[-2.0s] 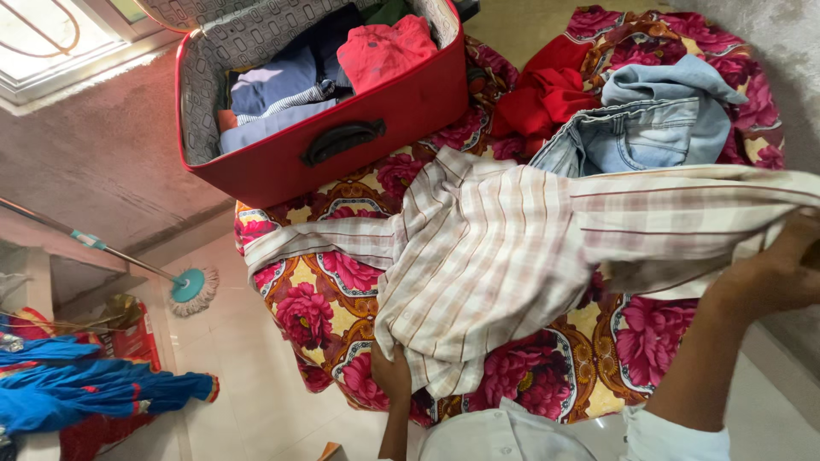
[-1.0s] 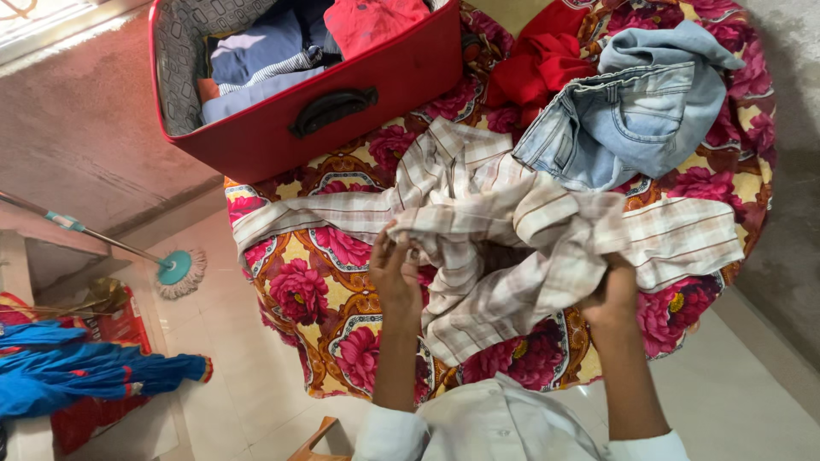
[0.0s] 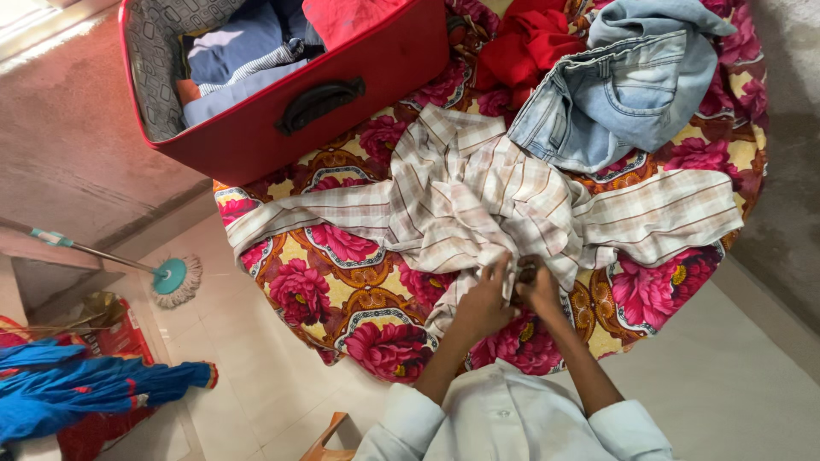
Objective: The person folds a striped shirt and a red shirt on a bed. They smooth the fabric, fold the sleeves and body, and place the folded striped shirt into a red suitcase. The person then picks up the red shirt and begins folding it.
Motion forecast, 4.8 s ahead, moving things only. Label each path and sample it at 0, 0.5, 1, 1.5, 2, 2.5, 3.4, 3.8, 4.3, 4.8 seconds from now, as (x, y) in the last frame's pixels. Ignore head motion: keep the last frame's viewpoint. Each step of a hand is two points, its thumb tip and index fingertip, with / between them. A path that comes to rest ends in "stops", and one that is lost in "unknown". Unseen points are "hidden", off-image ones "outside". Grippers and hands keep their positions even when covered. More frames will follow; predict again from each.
white and brown striped shirt: (480, 211) (488, 217) (484, 211) (480, 210) (487, 205) (485, 237) (490, 215) (493, 213) (493, 219) (483, 219)
left hand: (513, 312)/(499, 250) (474, 262)/(455, 237) (541, 304)/(557, 266) (517, 239)/(506, 213) (296, 202)/(281, 185) (368, 315)/(362, 310) (448, 319)/(455, 308) (492, 290)/(487, 262) (328, 274)/(325, 270) (293, 297)/(291, 290)
right hand: (515, 283)/(521, 261) (547, 275)/(548, 269) (559, 267)/(546, 262) (516, 246)/(512, 237) (707, 208)/(711, 196) (602, 325)/(608, 312) (511, 337)/(500, 323) (515, 334)/(499, 317) (665, 300)/(667, 281) (702, 289)/(704, 279)

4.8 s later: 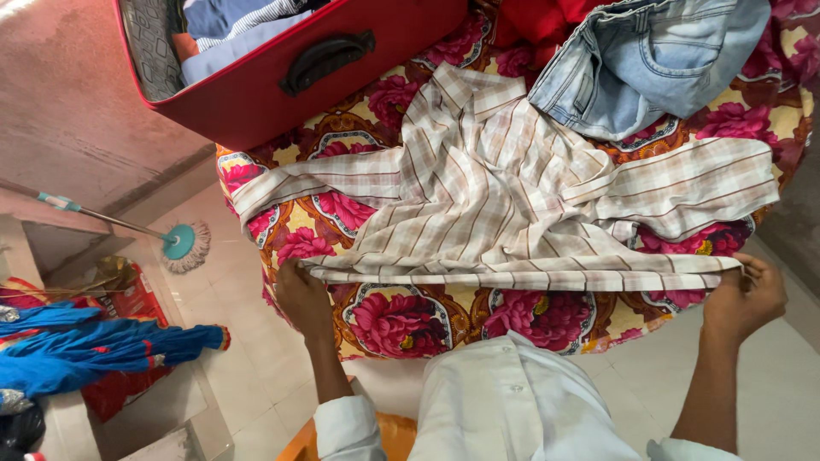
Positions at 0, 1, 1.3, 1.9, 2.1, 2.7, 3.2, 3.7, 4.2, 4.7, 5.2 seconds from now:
white and brown striped shirt: (500, 192) (496, 202) (435, 109) (471, 224) (466, 225) (468, 217) (481, 197) (501, 111) (485, 162) (476, 174) (470, 178)
left hand: (300, 269)/(297, 262) (301, 216)/(308, 200) (35, 20)/outside (315, 338)/(319, 321) (315, 348)/(322, 326) (381, 145)/(384, 134) (438, 96)/(438, 74) outside (429, 109)/(417, 68) (361, 263)/(342, 238) (356, 279)/(339, 256)
right hand: (729, 271)/(733, 261) (683, 224)/(667, 211) (798, 195)/(785, 185) (619, 382)/(612, 365) (606, 389)/(596, 368) (548, 177)/(542, 169) (512, 103)/(509, 84) outside (539, 135)/(541, 113) (542, 294)/(555, 276) (538, 319)/(552, 297)

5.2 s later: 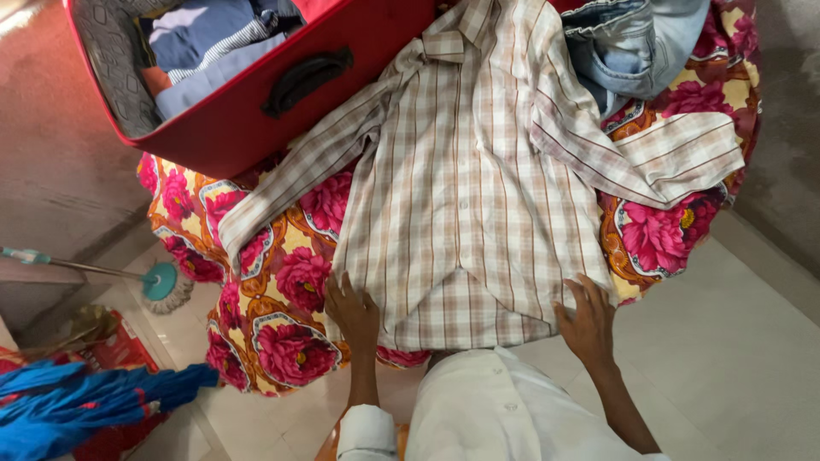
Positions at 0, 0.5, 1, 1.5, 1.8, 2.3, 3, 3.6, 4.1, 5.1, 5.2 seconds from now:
white and brown striped shirt: (468, 179) (467, 189) (477, 196) (474, 197) (474, 202) (473, 202) (476, 209) (475, 206) (477, 205) (475, 213) (475, 213)
left hand: (368, 295)/(348, 274) (417, 287)/(423, 278) (454, 296)/(461, 286) (436, 281)/(448, 259) (454, 301)/(460, 290) (477, 346)/(479, 314) (367, 341)/(363, 316) (330, 337)/(325, 322) (469, 336)/(469, 331) (466, 353)/(467, 348) (468, 353)/(467, 348)
right hand: (556, 307)/(566, 284) (556, 280)/(554, 276) (527, 281)/(526, 259) (518, 270)/(512, 253) (489, 307)/(485, 297) (488, 332)/(485, 321) (571, 344)/(575, 316) (601, 348)/(595, 331) (482, 361)/(482, 333) (474, 362)/(479, 353) (475, 362)/(477, 353)

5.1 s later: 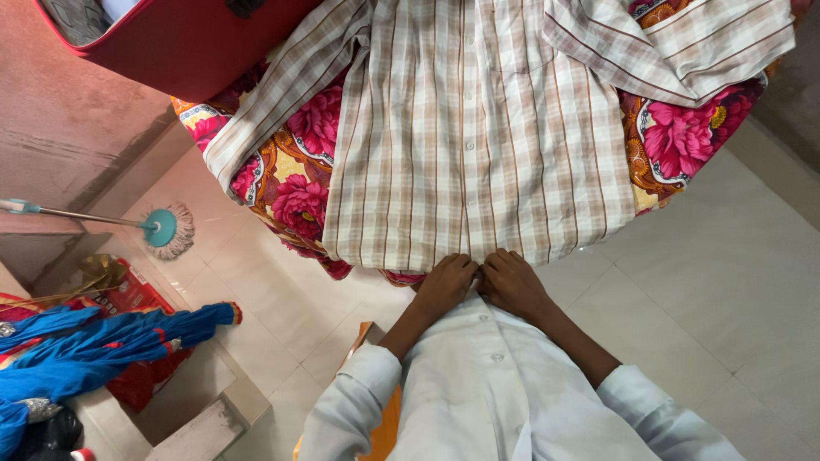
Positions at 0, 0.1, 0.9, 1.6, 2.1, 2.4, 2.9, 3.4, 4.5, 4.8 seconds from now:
white and brown striped shirt: (477, 128) (477, 129) (493, 112) (466, 95) (476, 76) (474, 81) (480, 78) (453, 65) (491, 60) (497, 71)
left hand: (472, 278)/(473, 273) (474, 278)/(473, 273) (547, 203)/(541, 202) (589, 22)/outside outside outside outside outside outside (544, 84)/(534, 44)
right hand: (481, 285)/(485, 276) (481, 285)/(484, 276) (603, 233)/(602, 226) (635, 161)/(652, 148) (624, 172)/(629, 167) (628, 173)/(633, 169) (621, 175)/(630, 171) (621, 180)/(629, 169) (625, 209)/(634, 205) (652, 189)/(673, 175)

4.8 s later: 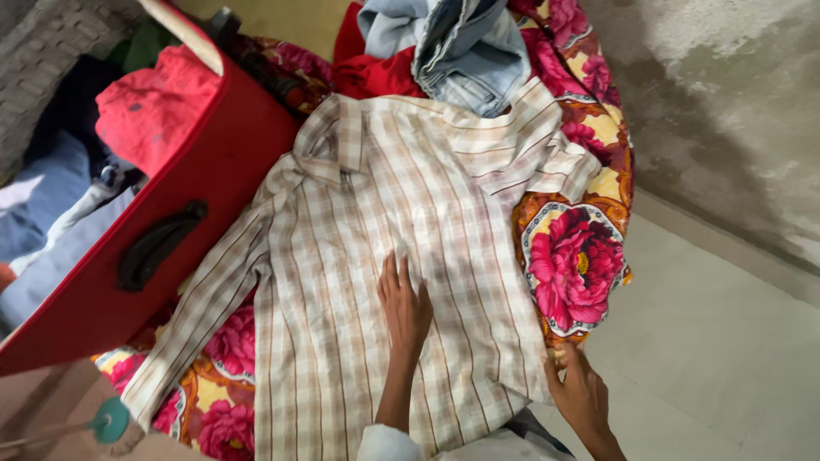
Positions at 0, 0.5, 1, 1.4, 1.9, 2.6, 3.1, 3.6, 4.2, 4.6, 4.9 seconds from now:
white and brown striped shirt: (384, 262) (398, 272) (398, 272) (392, 271) (377, 282) (348, 304) (395, 282) (409, 274) (408, 267) (408, 275) (406, 284)
left hand: (424, 282)/(404, 255) (439, 397)/(406, 374) (361, 423)/(326, 409) (170, 399)/(128, 393) (119, 402)/(113, 395) outside/(309, 447) (324, 375)/(327, 358) (295, 227)/(273, 198) (265, 161)/(256, 143) (295, 186)/(275, 149) (287, 186)/(267, 145)
right hand: (546, 360)/(561, 342) (521, 387)/(517, 359) (514, 396)/(507, 370) (415, 428)/(409, 404) (384, 435)/(377, 411) outside/(355, 434) (437, 421)/(437, 402) (402, 434)/(429, 398) (380, 379)/(391, 359) (468, 411)/(480, 384) (526, 382)/(538, 363)

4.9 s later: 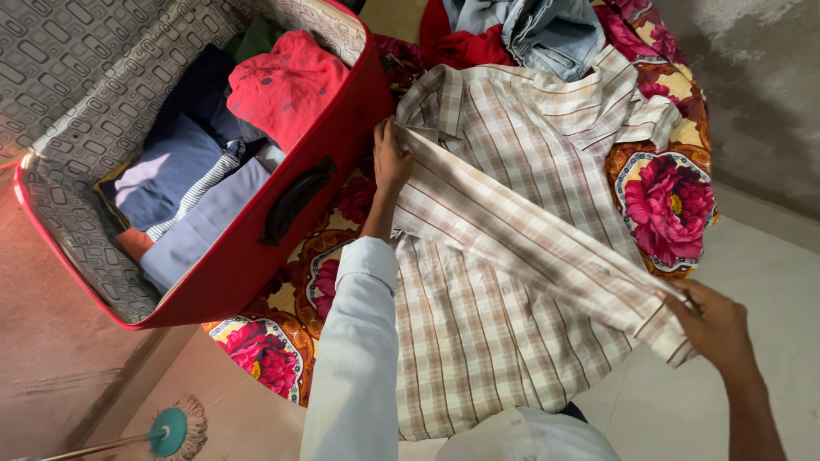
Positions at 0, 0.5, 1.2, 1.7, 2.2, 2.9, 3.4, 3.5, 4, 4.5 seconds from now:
white and brown striped shirt: (506, 243) (522, 215) (508, 199) (546, 180) (538, 203) (549, 194) (550, 194) (550, 188) (540, 183) (567, 170)
left hand: (403, 152)/(391, 114) (456, 101)/(442, 63) (557, 110)/(545, 74) (509, 318)/(491, 302) (499, 365)/(491, 352) (688, 322)/(683, 286) (668, 299)/(654, 276) (660, 295)/(645, 274) (634, 297)/(629, 289) (641, 283)/(635, 277)
right hand: (664, 299)/(671, 283) (774, 108)/(783, 102) (739, 66)/(745, 51) (600, 229)/(595, 222) (517, 179)/(509, 155) (587, 159)/(581, 112) (549, 100)/(542, 80) (528, 94)/(518, 72) (487, 88)/(489, 84) (571, 8)/outside

